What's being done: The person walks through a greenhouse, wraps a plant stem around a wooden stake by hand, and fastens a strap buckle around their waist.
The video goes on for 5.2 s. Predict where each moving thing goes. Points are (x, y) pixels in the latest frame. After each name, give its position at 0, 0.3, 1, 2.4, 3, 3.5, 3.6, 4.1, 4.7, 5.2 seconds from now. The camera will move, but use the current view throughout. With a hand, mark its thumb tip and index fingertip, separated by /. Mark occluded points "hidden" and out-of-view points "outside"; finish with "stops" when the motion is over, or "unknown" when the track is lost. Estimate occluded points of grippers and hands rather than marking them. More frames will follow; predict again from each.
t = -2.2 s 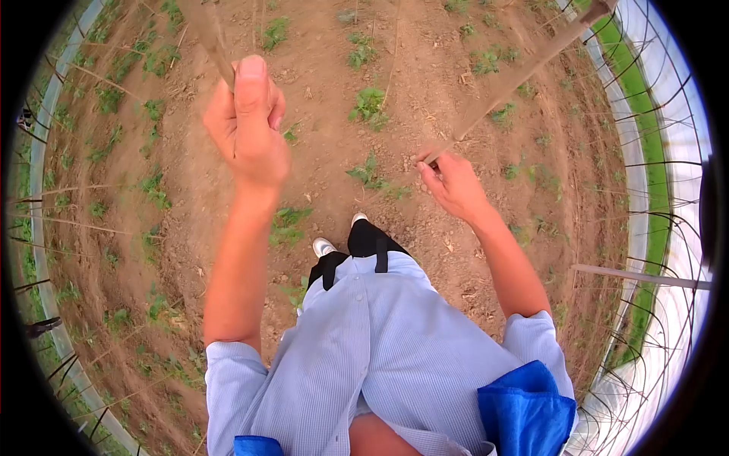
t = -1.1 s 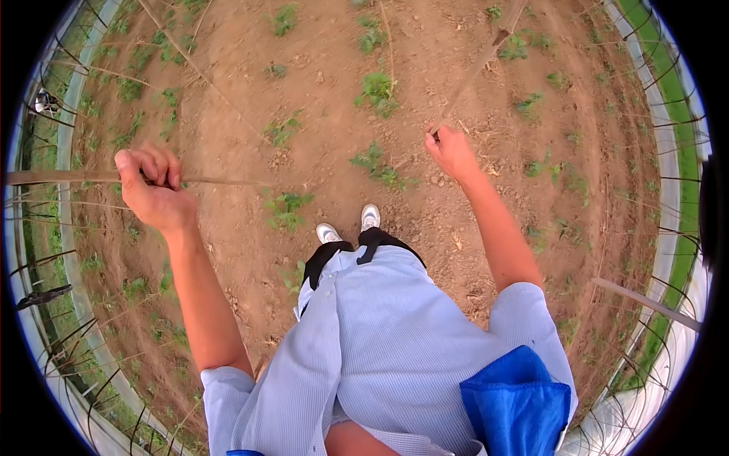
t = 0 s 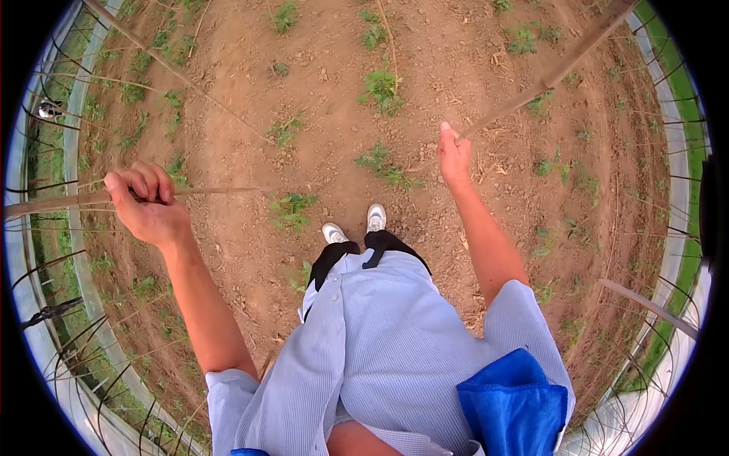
long bamboo stake: (137, 195) (161, 184) (115, 373) (212, 126) (227, 160) (168, 166) (164, 154) (168, 128) (300, 176) (285, 171)
crooked bamboo stake: (518, 103) (492, 122) (593, 86) stops
left hand: (107, 175)/(138, 193) (105, 192)/(140, 199) unknown
right hand: (444, 127)/(443, 148) (419, 141)/(419, 156) (405, 218)/(419, 199) (173, 262)/(175, 252) (192, 251)/(197, 241) (213, 257)/(206, 221) (226, 250)/(215, 216) (273, 254)/(277, 217) (243, 240)/(242, 235) (235, 245)/(237, 246)

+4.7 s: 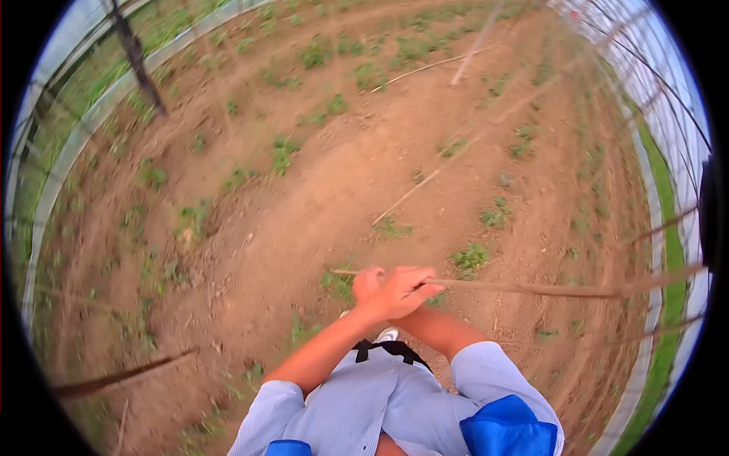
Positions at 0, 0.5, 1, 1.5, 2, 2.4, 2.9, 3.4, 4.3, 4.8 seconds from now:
long bamboo stake: (439, 283) (453, 276) (406, 234) (302, 183) (277, 193) (266, 198) (266, 198) (266, 198) hidden hidden
left hand: (438, 290)/(424, 287) (411, 269)/(400, 267) (417, 274)/(400, 276) (432, 301)/(430, 271) (424, 320)/(430, 279) (398, 318)/(399, 274) (333, 313)/(331, 315) (425, 370)/(421, 374) (544, 312)/(541, 314) (583, 179)/(583, 180)
right hand: (367, 285)/(367, 279) (355, 281)/(353, 282) (339, 290)/(337, 286) (417, 341)/(418, 331) (419, 413)/(423, 412) (395, 416)/(397, 417) (413, 445)/(409, 449) (504, 418)/(500, 419) (583, 353)/(581, 355) (604, 268)/(601, 271)

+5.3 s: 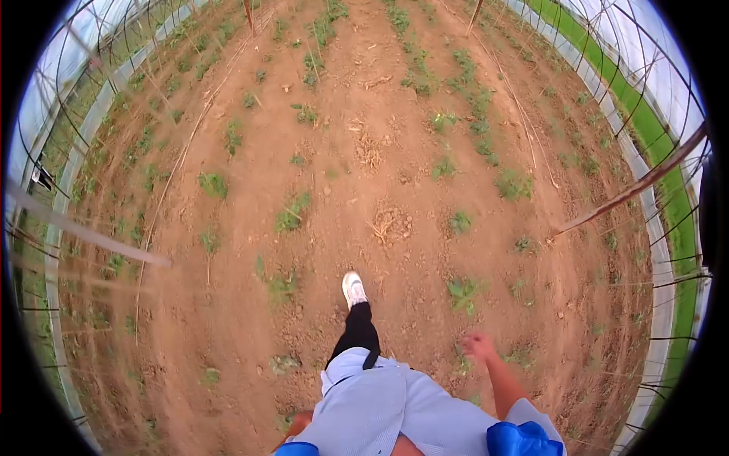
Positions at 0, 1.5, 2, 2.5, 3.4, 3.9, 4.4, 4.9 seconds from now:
left hand: (318, 413)/(321, 415) (339, 9)/(338, 11) outside outside outside outside outside outside
right hand: (464, 341)/(462, 337) (402, 21)/(403, 27) outside/(405, 1) outside outside outside outside outside

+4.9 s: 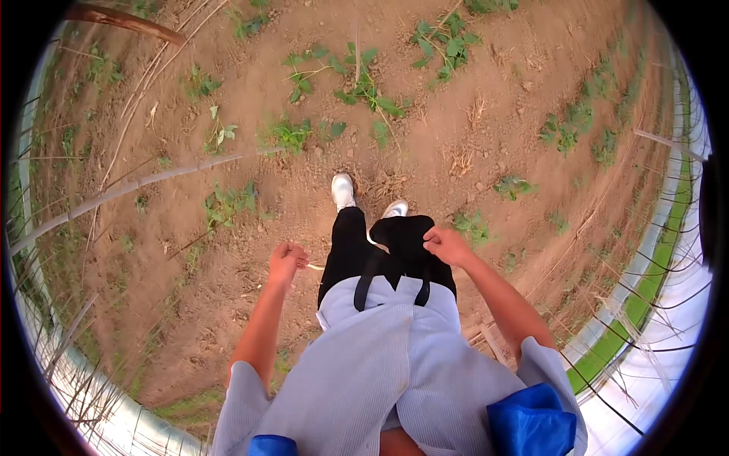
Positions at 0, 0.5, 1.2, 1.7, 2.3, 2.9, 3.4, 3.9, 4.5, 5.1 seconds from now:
left hand: (300, 247)/(302, 249) (342, 136)/(343, 138) (318, 63)/(318, 73) (324, 72)/(323, 69) (351, 98)/(349, 89) (353, 91)/(353, 86) stops
right hand: (425, 246)/(427, 239) (426, 138)/(425, 140) (407, 85)/(407, 84) (377, 99)/(375, 95) (372, 87)/(371, 82) (376, 93)/(372, 88) (377, 71)/(375, 64) (377, 76)/(374, 71) stops

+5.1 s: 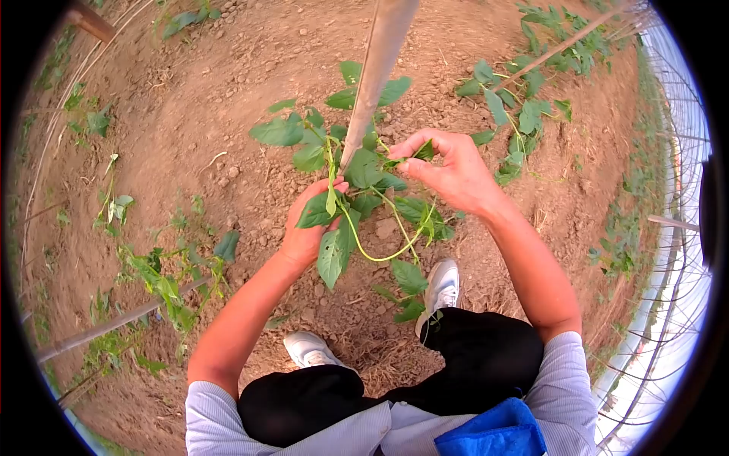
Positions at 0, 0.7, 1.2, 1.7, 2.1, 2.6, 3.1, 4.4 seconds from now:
leafy bean vine with long tendrils: (357, 182) (356, 181) (348, 178) (352, 188) (357, 179) (359, 172) (352, 138) (320, 157)
left hand: (337, 191)/(344, 181) (342, 210)/(342, 183) (240, 148)/(238, 127) (339, 144)/(343, 124) (325, 162)/(325, 148) (316, 164)/(321, 147) (320, 168)/(337, 140) (330, 181)/(330, 156)
right hand: (401, 169)/(397, 152) (386, 263)/(373, 233) (374, 123)/(372, 120) (359, 137)/(359, 134) (425, 280)/(396, 274) (404, 211)/(402, 198) (350, 134)/(339, 120) (316, 228)/(291, 191)

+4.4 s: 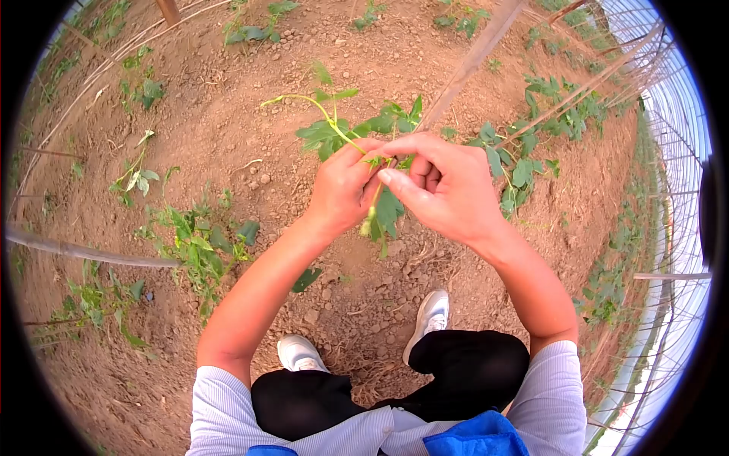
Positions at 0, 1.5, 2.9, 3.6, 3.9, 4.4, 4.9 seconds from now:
leafy bean vine with long tendrils: (374, 160) (364, 150) (398, 160) (377, 166) stops
bushy bean vine: (513, 160) (513, 160) (513, 160) (513, 160) (513, 160) (513, 160) (616, 138)
left hand: (386, 170)/(392, 151) (387, 181)/(393, 163) (385, 71)/(389, 58) (108, 286)/(103, 278) (149, 274)/(150, 272) (170, 275)/(160, 268) (297, 352)/(292, 348)
right hand: (393, 176)/(385, 150) (356, 167)/(348, 122) (458, 107)/(462, 81) (481, 236)/(489, 215) (366, 266)/(352, 249) (498, 229)/(499, 231) (558, 197)/(554, 199)

